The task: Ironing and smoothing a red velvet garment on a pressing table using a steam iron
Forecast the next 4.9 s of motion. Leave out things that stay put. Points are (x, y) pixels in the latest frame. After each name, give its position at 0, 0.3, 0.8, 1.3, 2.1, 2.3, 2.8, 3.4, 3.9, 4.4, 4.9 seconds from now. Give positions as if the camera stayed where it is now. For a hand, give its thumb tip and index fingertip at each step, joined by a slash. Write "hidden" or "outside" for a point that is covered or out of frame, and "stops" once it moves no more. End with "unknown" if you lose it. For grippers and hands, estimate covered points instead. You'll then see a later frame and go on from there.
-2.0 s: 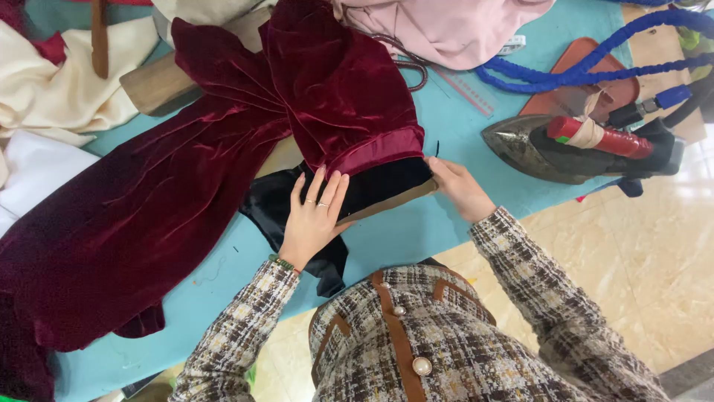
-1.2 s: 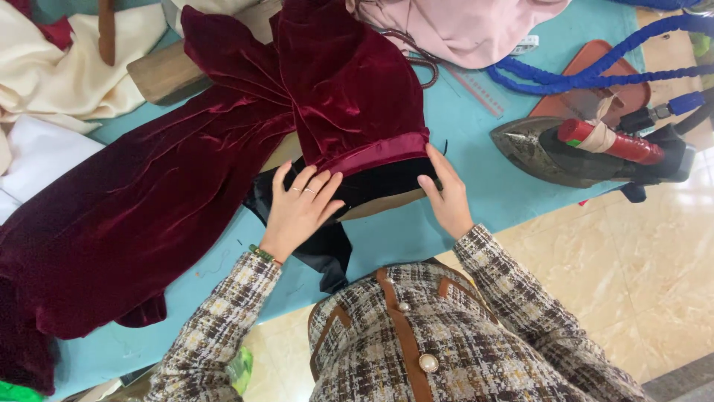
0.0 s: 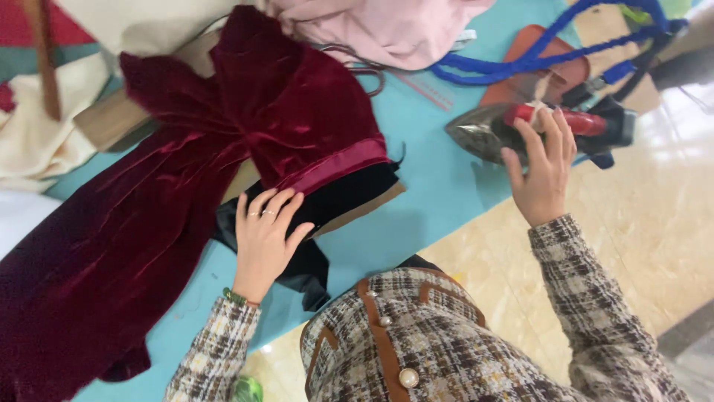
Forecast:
red velvet garment: (184, 179) (194, 171) (197, 171) (188, 182) (177, 200) (178, 202) (168, 207) (145, 225) (139, 228) stops
left hand: (315, 224)/(301, 194) (322, 218)/(300, 194) (320, 221)/(300, 193) (318, 223)/(298, 193) (316, 222)/(296, 195) (315, 223)/(297, 196) (316, 226)/(295, 197) (313, 239)/(293, 208) (316, 231)/(297, 203) (312, 230)/(295, 206) (314, 223)/(296, 203)
right hand: (504, 148)/(517, 123) (479, 179)/(485, 155) (477, 184)/(479, 162) (419, 135)/(420, 110) (389, 104)/(411, 79) (386, 99)/(410, 71) (397, 192)/(391, 153) (332, 233)/(319, 200) (301, 244)/(287, 216) (298, 247)/(281, 221) (298, 248)/(279, 224)

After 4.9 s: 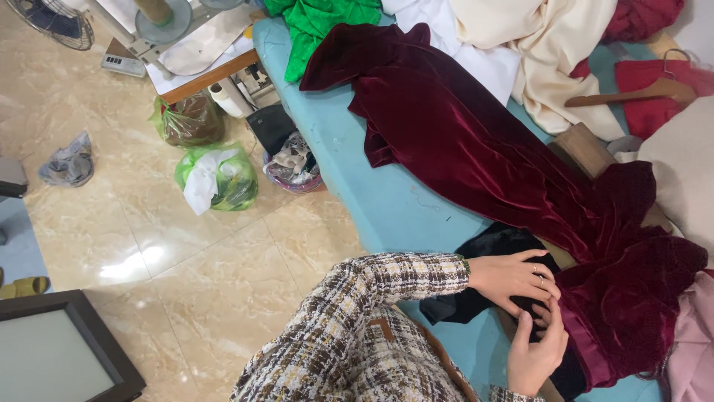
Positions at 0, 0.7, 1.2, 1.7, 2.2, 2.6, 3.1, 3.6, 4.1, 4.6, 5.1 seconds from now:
red velvet garment: (524, 179) (526, 181) (535, 184) (581, 214) (592, 218) (579, 209) (560, 198) (565, 195) (564, 197) stops
left hand: (525, 317)/(548, 302) (524, 319)/(556, 304) (534, 321)/(561, 304) (536, 315)/(567, 300) (539, 312)/(567, 299) (544, 319)/(572, 303) (537, 319)/(563, 300) (531, 317)/(558, 296) (528, 314)/(556, 294) (527, 313)/(555, 293) (546, 297)/(556, 292)
right hand: (528, 313)/(554, 299) (525, 316)/(553, 303) (548, 367)/(572, 357) outside outside outside (596, 382)/outside outside (601, 388)/outside outside outside

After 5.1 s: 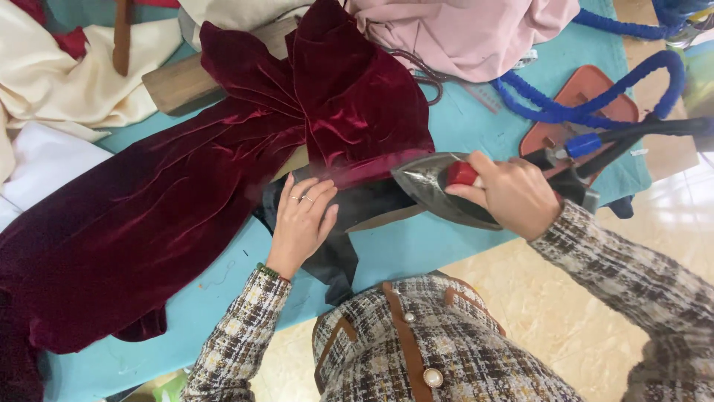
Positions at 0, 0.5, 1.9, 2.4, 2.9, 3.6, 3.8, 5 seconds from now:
red velvet garment: (226, 156) (228, 157) (201, 182) (187, 207) (203, 206) (212, 193) (213, 190) (255, 197)
steam iron with red handle: (482, 190) (500, 190) (627, 171) stops
left hand: (338, 205)/(335, 190) (338, 205)/(337, 186) (408, 27)/(406, 35) (196, 86)/(198, 115) (217, 95)/(217, 117) (228, 88)/(229, 109) (217, 84)/(213, 113) outside/(259, 13)
right hand: (452, 194)/(474, 168) (471, 188)/(492, 166) (490, 81)/(471, 91) (374, 46)/(360, 76) (350, 61)/(339, 74) (358, 66)/(349, 64) (360, 83)/(351, 78) outside

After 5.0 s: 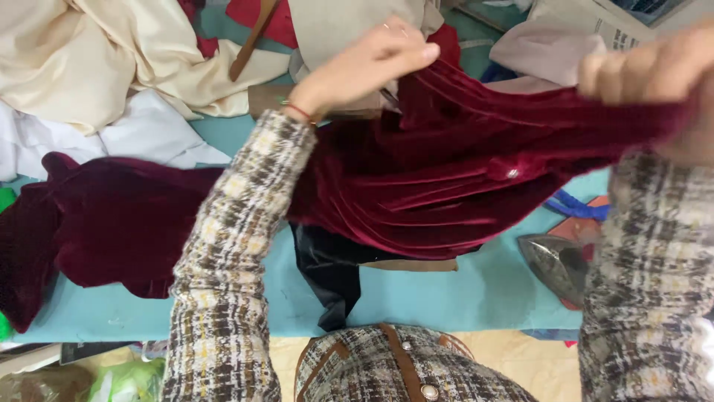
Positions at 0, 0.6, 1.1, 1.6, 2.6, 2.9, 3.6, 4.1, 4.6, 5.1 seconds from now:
red velvet garment: (340, 184) (305, 170) (311, 165) (260, 155) (301, 170) (302, 168) (300, 160) stops
left hand: (427, 48)/(390, 69) (338, 47)/(327, 42) unknown
right hand: (672, 91)/(655, 125) (509, 35)/(492, 68) (501, 31)/(497, 35) (485, 118)/(487, 113) (468, 227)/(474, 205) (435, 210)/(441, 197) (459, 227)/(458, 218) (474, 224)/(474, 223) (456, 242)/(450, 229) (463, 234)/(458, 235)

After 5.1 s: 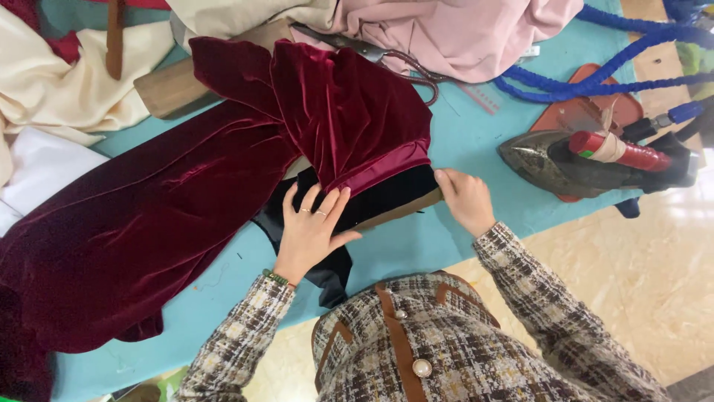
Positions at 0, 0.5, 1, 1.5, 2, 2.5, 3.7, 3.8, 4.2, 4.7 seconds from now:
red velvet garment: (221, 162) (218, 163) (222, 163) (224, 158) (223, 161) (214, 158) (236, 157) (234, 161) (218, 164) (218, 163)
steam iron with red handle: (598, 163) (598, 163) (598, 163) (598, 163) (598, 163) (598, 163) (597, 166) (594, 164) (585, 165) (579, 165)
left hand: (362, 228)/(351, 188) (349, 212)/(343, 195) (357, 236)/(351, 195) (357, 223)/(350, 184) (335, 216)/(335, 191) (340, 225)/(333, 195) (339, 226)/(332, 193) (339, 226)/(330, 194) (335, 227)/(326, 195) (333, 229)/(326, 196)
right hand: (438, 171)/(435, 173) (382, 122)/(380, 114) (420, 178)/(431, 151) (433, 160)/(422, 153) (419, 176)/(421, 147) (422, 179)/(430, 149) (596, 148)/(607, 130) (592, 148)/(605, 133) (581, 155)/(608, 144) (576, 157)/(589, 140)

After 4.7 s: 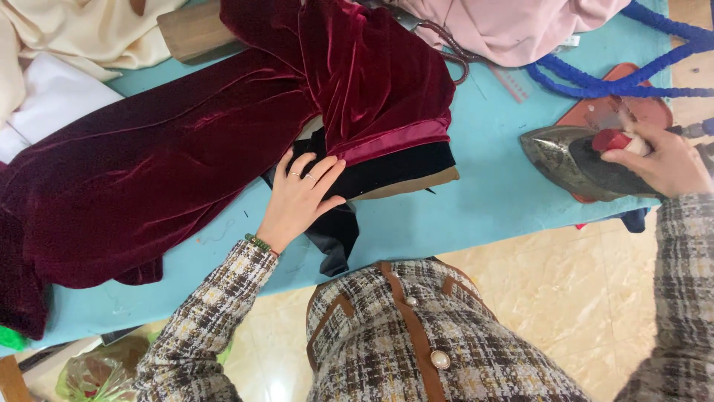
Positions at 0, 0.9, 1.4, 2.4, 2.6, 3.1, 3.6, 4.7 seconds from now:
red velvet garment: (234, 112) (231, 113) (232, 110) (240, 110) (240, 110) (239, 106) (241, 103) (193, 153)
steam iron with red handle: (608, 160) (451, 166) (474, 166) (463, 168) (464, 168) (588, 169) (659, 186) (659, 186)
left hand: (345, 197)/(342, 162) (350, 198)/(334, 171) (348, 199)/(333, 172) (346, 200)/(332, 174) (347, 199)/(333, 172) (349, 200)/(336, 169) (422, 93)/(404, 87) (221, 35)/(196, 60)
right hand: (603, 153)/(620, 137) (418, 178)/(451, 157) (440, 178)/(474, 161) (423, 181)/(460, 164) (413, 181)/(453, 163) (571, 159)/(603, 151) (484, 144)/(499, 109) (394, 19)/(392, 25)

